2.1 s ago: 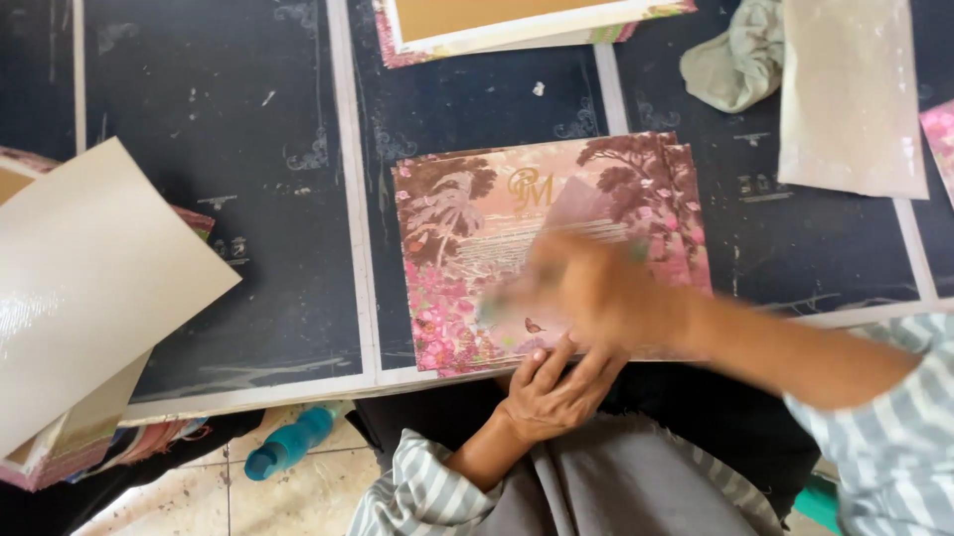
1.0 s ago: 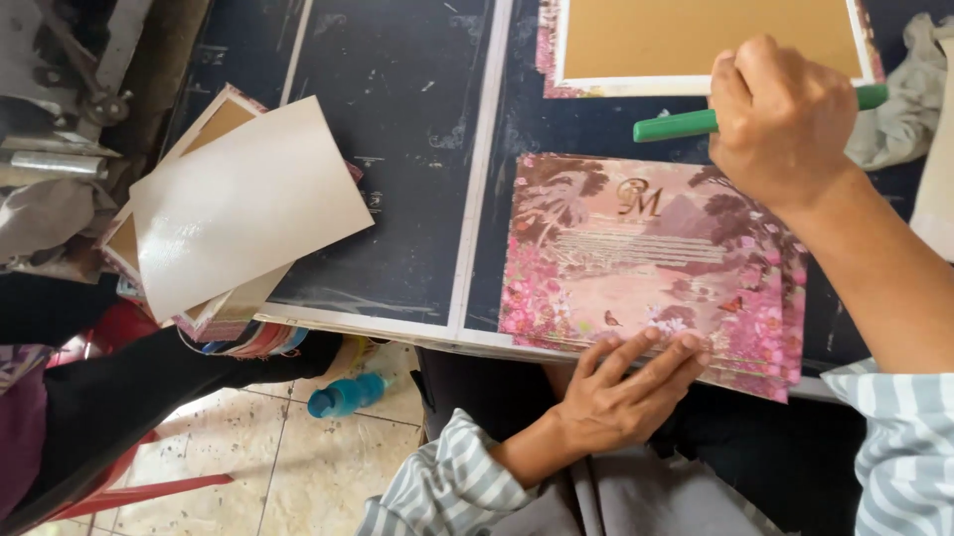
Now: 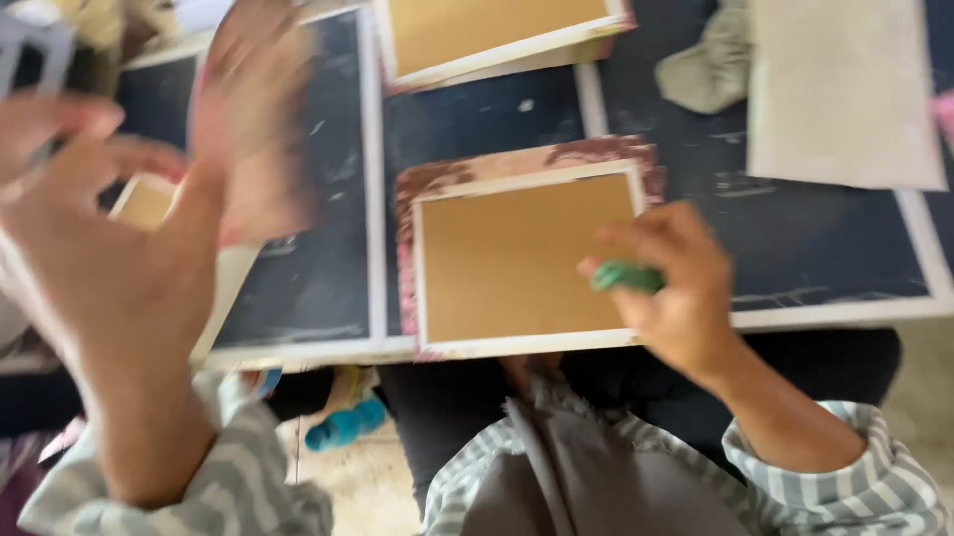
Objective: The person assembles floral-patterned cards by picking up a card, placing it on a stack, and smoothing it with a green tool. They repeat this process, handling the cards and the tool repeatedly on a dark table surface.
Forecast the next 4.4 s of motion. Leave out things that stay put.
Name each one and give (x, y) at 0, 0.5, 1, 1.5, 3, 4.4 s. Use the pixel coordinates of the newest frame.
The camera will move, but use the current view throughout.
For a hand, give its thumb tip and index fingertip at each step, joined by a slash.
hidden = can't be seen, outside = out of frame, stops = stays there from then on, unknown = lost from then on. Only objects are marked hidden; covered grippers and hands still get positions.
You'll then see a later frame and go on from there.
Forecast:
green stick tool: (626, 277) (651, 248) (727, 296) (788, 335) (731, 257) (542, 295)
pink floral sheet with white back: (250, 127) (473, 190) (498, 239) (555, 237) (551, 241) (504, 233)
left hand: (204, 157)/(188, 184) (282, 243)/(283, 259) (404, 309)/(399, 319) (422, 317)/(406, 320) (531, 264)/(458, 192) (512, 362)/(539, 331)
right hand: (589, 266)/(598, 236) (623, 254)/(627, 238) unknown

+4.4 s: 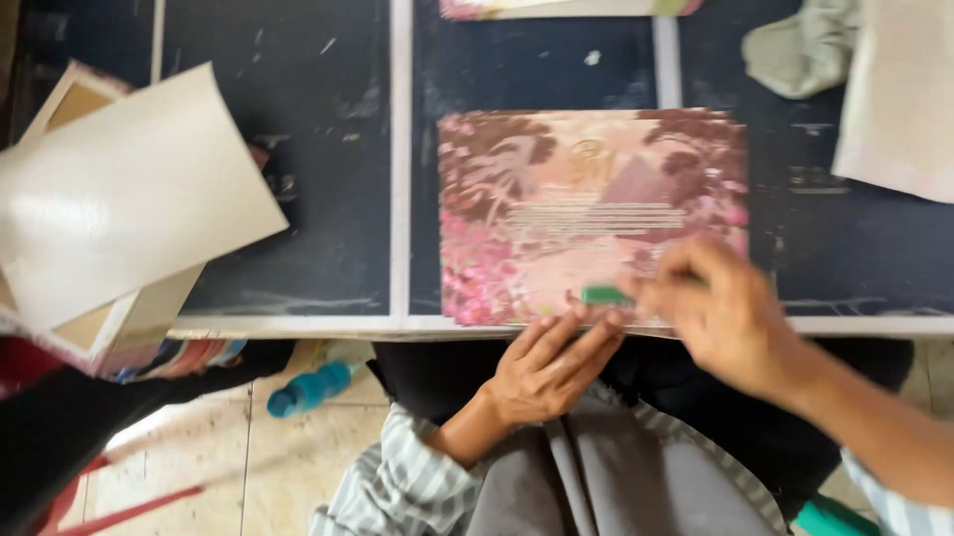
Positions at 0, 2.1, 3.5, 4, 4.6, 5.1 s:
green stick tool: (634, 295) (730, 343) (895, 267) (867, 273) (840, 278) (816, 271)
pink floral sheet with white back: (127, 197) (127, 197) (680, 147) (625, 211) (631, 217) (629, 220)
brown board with white border: hidden (626, 212) (621, 327) hidden hidden hidden
left hand: (596, 369)/(625, 336) (377, 224)/(340, 226) (482, 239)/(452, 248) (497, 297)/(476, 298) stops
right hand: (655, 278)/(636, 261) (701, 331)/(700, 290) (804, 259)/(824, 262) unknown

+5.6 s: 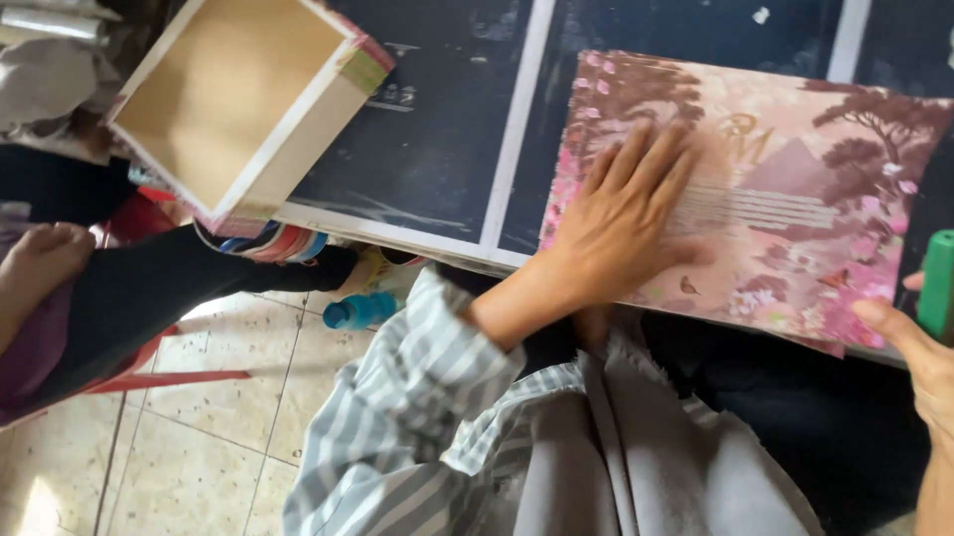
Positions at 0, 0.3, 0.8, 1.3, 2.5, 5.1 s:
green stick tool: (938, 286) (938, 306) outside outside (610, 255) hidden
pink floral sheet with white back: (741, 201) (742, 200) (741, 200) (725, 176) (725, 176) hidden
left hand: (709, 258)/(694, 146) (727, 196)/(687, 82) (771, 347)/(802, 246) (759, 350)/(854, 280) unknown
right hand: (864, 298)/(910, 296) (873, 305)/(913, 294) (948, 274)/outside outside (599, 197)/(587, 194) unknown

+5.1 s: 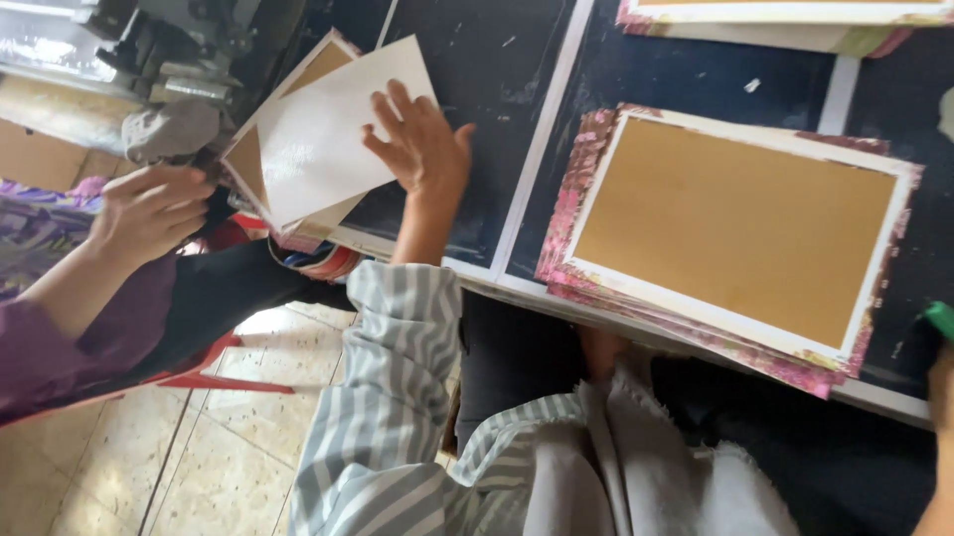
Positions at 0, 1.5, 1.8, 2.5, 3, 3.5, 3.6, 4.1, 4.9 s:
green stick tool: hidden hidden outside (949, 339) outside (950, 334) (920, 326) outside (862, 184)
pink floral sheet with white back: (346, 134) (724, 209) (754, 210) (740, 218) (760, 228) (758, 229) (728, 215) (720, 221) (720, 221)
left hand: (467, 129)/(420, 114) (575, 233)/(564, 240) (583, 232)/(571, 232) (586, 239)/(589, 193) (739, 213)/(723, 119) (720, 217)/(721, 138) (783, 322)/(818, 238) (772, 362)/(792, 328) (730, 351)/(757, 341)

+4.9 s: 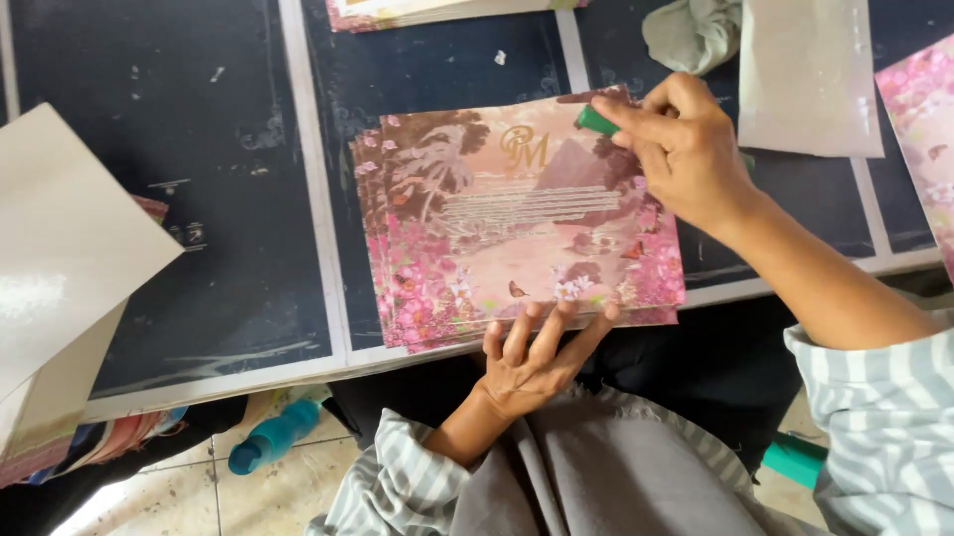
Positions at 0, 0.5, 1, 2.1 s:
green stick tool: (626, 134) (544, 91) outside (752, 248)
pink floral sheet with white back: (52, 246) (52, 246) (52, 246) (20, 280)
left hand: (593, 327)/(611, 313) (561, 340)/(575, 319) (337, 315)/(286, 283) (185, 236)/(95, 265)
right hand: (608, 147)/(589, 133) (486, 82)/(468, 70) (528, 7)/outside (720, 228)/(739, 220)

